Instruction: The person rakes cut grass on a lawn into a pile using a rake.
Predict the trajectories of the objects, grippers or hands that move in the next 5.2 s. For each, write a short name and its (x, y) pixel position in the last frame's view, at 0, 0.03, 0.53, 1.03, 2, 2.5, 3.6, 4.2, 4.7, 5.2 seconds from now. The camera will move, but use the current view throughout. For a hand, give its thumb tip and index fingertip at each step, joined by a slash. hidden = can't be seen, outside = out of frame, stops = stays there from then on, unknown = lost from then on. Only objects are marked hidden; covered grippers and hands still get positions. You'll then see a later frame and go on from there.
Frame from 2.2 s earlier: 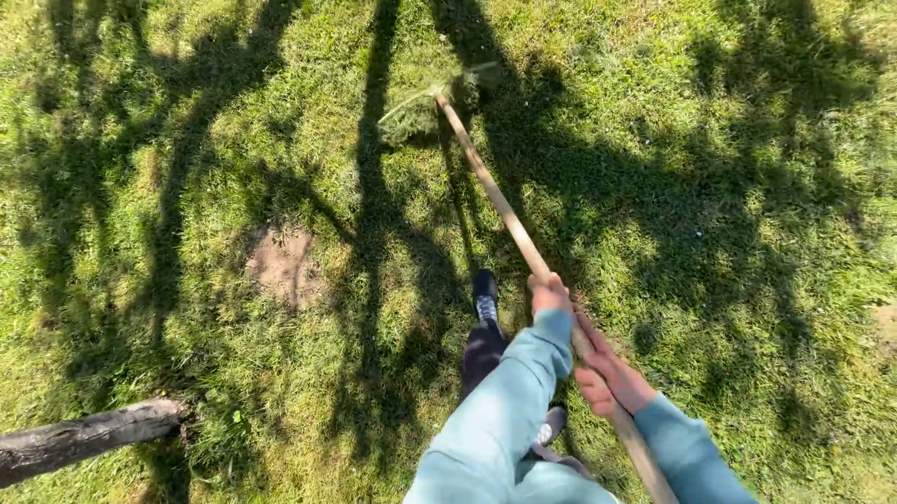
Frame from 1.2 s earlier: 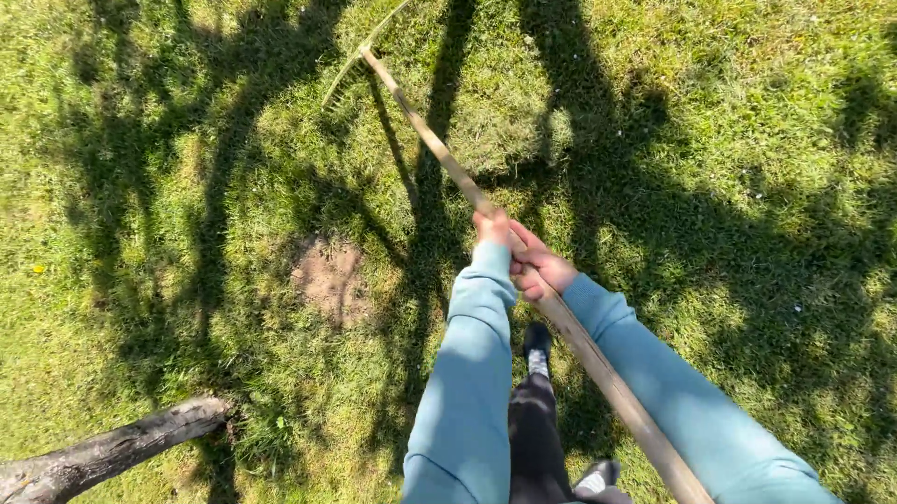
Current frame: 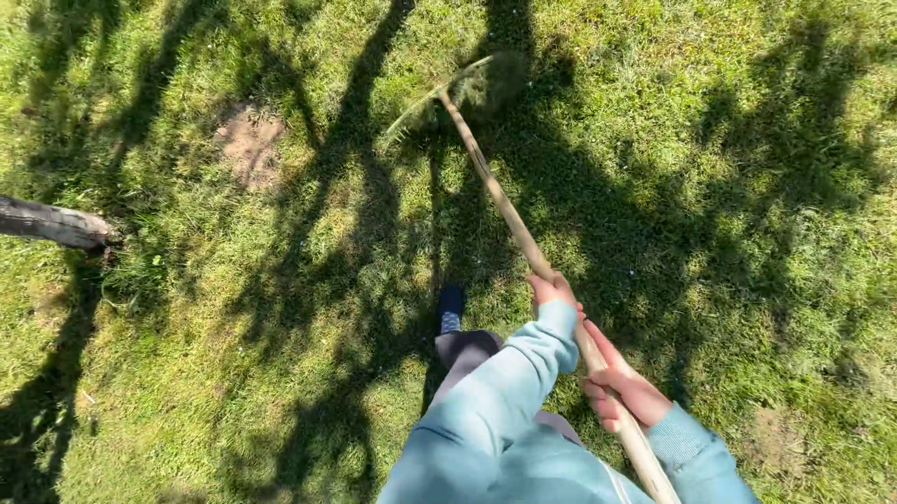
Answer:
wooden-handled rake with green head: (517, 230) (516, 229) (437, 162) (409, 152) (620, 269) (736, 305) (670, 144) (776, 273) (878, 375) (856, 261)
large pile of cut grass: (469, 95) (468, 93) (453, 88) (453, 88) (553, 122) (680, 172) (629, 124) (690, 172) (763, 241) (603, 194)
left hand: (554, 271)/(546, 276) (554, 271)/(546, 276) (460, 188)/(461, 199) (446, 174)/(425, 186) (633, 282)/(606, 285) (747, 337)/(723, 338) (683, 177)/(648, 164) (779, 293)/(736, 279) (889, 403)/(842, 388) (847, 278)/(798, 267)
right hand: (585, 375)/(582, 321) (586, 377)/(583, 320) (496, 260)/(492, 220) (445, 175)/(438, 154) (735, 367)/(711, 322) (877, 463)/(841, 389) (747, 201)/(730, 170) (890, 368)/(863, 325) outside outside

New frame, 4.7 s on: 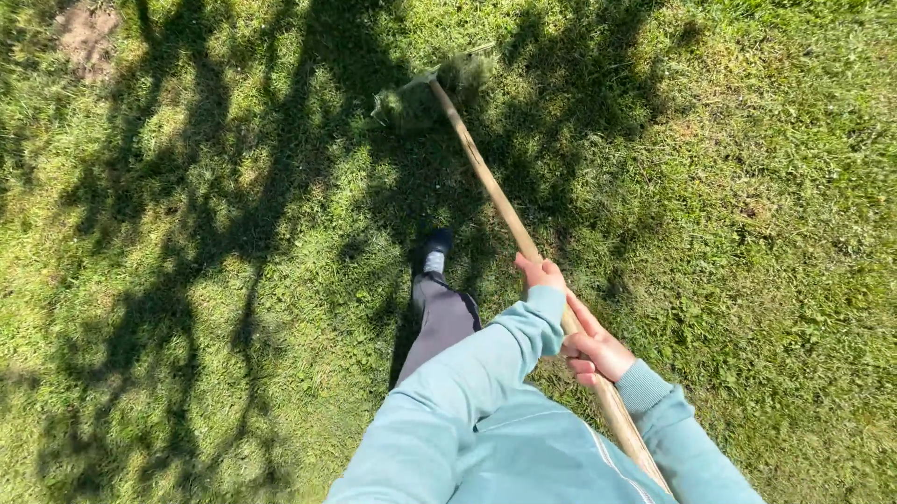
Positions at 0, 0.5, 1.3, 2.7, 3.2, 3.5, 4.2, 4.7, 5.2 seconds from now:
wooden-handled rake with green head: (516, 228) (510, 123) (517, 52) outside outside outside (637, 91) (668, 2) outside
left hand: (543, 263)/(519, 254) (540, 156)/(516, 151) (540, 81)/(516, 94) outside/(640, 16) outside outside (637, 139)/(620, 143) (674, 56)/(645, 61) outside
right hand: (561, 342)/(565, 294) (538, 201)/(547, 160) (545, 86)/(548, 65) outside outside outside (669, 153)/(669, 143) (697, 68)/(701, 52) outside

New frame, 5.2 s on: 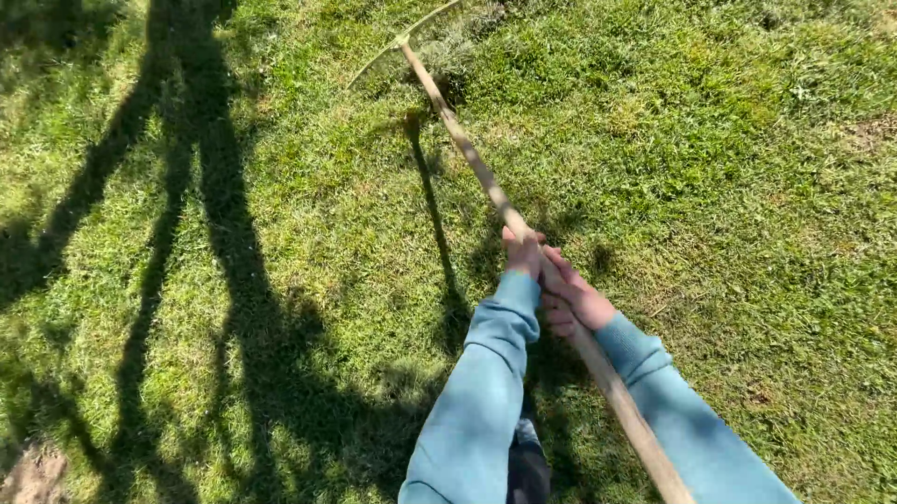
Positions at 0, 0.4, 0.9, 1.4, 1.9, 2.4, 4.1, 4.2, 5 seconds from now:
wooden-handled rake with green head: (505, 207) (490, 163) (528, 207) (653, 328) (764, 394) (721, 228) (776, 220) (785, 242) outside
small clump of cut grass: (446, 67) (446, 67) (450, 73) (515, 163) (585, 199) (557, 200) stops
left hand: (518, 228)/(516, 227) (518, 182)/(509, 187) (557, 237)/(529, 237) (691, 360)/(657, 354) (812, 452)/(755, 424) (738, 263)/(694, 256) (788, 252)/(750, 245) (800, 279)/(771, 266) outside/(854, 172)
right hand: (542, 283)/(542, 246) (511, 193)/(516, 175) (564, 259)/(565, 237) (738, 436)/(726, 397) outside/(838, 488) (806, 336)/(791, 286) outside/(875, 284) outside outside

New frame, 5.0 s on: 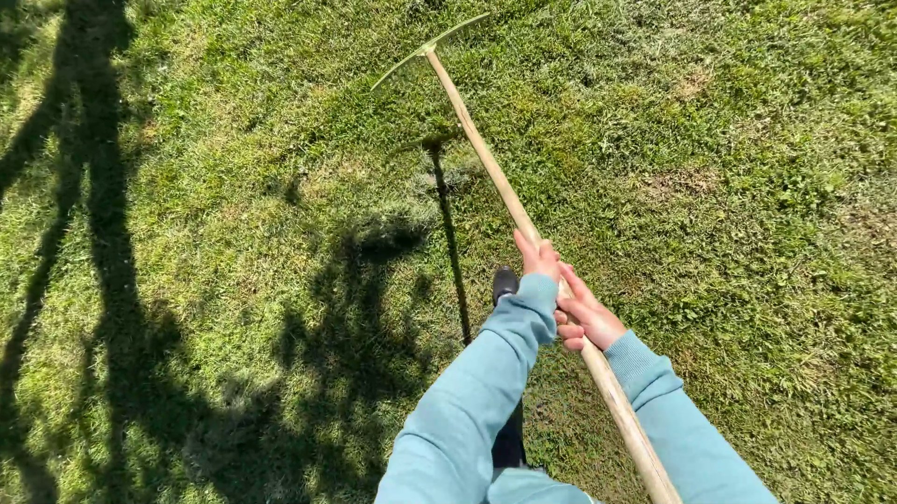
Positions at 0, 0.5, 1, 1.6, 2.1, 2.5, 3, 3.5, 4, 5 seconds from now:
wooden-handled rake with green head: (517, 213) (475, 34) (493, 27) (603, 148) (669, 231) (702, 177) (655, 10) outside (664, 13) (809, 194)
left hand: (544, 246)/(518, 235) (500, 65)/(475, 64) (518, 48)/(494, 44) (640, 181)/(609, 170) (681, 269)/(658, 269) (708, 222)/(689, 224) (666, 54)/(647, 62) outside (677, 47)/(646, 55) (813, 236)/(777, 247)
right hand: (557, 304)/(561, 268) (505, 74)/(508, 54) (527, 73)/(527, 68) (660, 222)/(651, 204) (779, 327)/(767, 286) (802, 271)/(794, 228) (719, 46)/(714, 22) outside (729, 48)/(720, 36) outside

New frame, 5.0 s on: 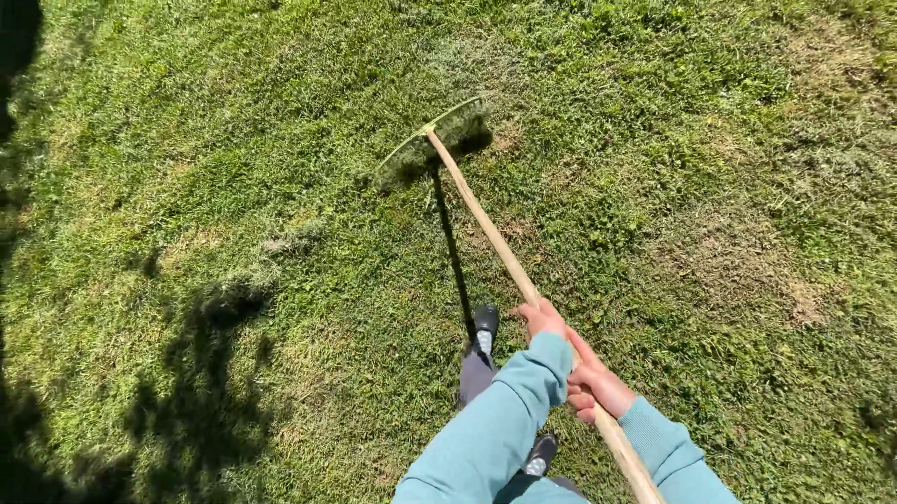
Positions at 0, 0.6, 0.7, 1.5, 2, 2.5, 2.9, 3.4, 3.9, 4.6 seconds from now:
wooden-handled rake with green head: (513, 266) (503, 121) (491, 92) (475, 14) (552, 107) (630, 187) (673, 190) (637, 66) outside outside
clump of grass clippings: hidden hidden hidden outside (454, 32) (507, 89) (544, 102) (522, 104) stops
left hand: (540, 301)/(524, 309) (523, 154)/(519, 161) (512, 123)/(509, 134) (498, 34)/(478, 36) (575, 131)/(551, 138) (653, 220)/(628, 225) (692, 231)/(681, 238) (663, 98)/(637, 111) outside outside/(569, 2)
right hand: (569, 382)/(563, 331) (537, 178)/(541, 144) (522, 138)/(527, 110) (503, 57)/(505, 46) (597, 158)/(594, 141) (704, 258)/(694, 228) (764, 273)/(746, 237) (697, 128)/(692, 98) outside (604, 3)/outside

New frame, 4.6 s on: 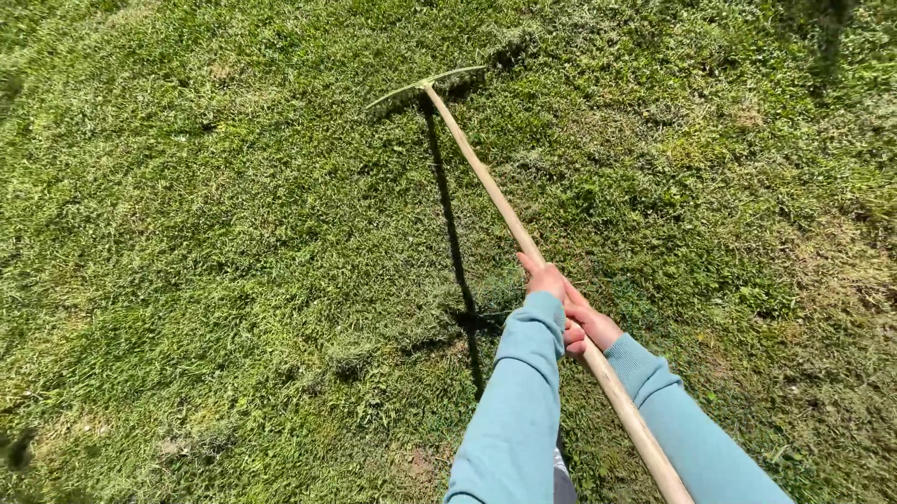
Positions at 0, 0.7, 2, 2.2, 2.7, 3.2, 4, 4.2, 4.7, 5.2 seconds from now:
wooden-handled rake with green head: (519, 232) (554, 497) (623, 448) (615, 369) (573, 151) (604, 199) (776, 390) (815, 425) (819, 313) (737, 94)
left hand: (544, 267)/(519, 254) outside (637, 482)/(618, 467) (630, 406)/(617, 399) (606, 190)/(575, 186) (626, 235)/(596, 227) (779, 422)/(753, 417) (804, 453)/(798, 461) (814, 347)/(799, 350) (742, 138)/(711, 146)
right hand: (555, 304)/(558, 274) outside outside outside/(656, 462) (597, 215)/(603, 186) (636, 260)/(635, 235) outside outside outside (823, 153)/(813, 118)

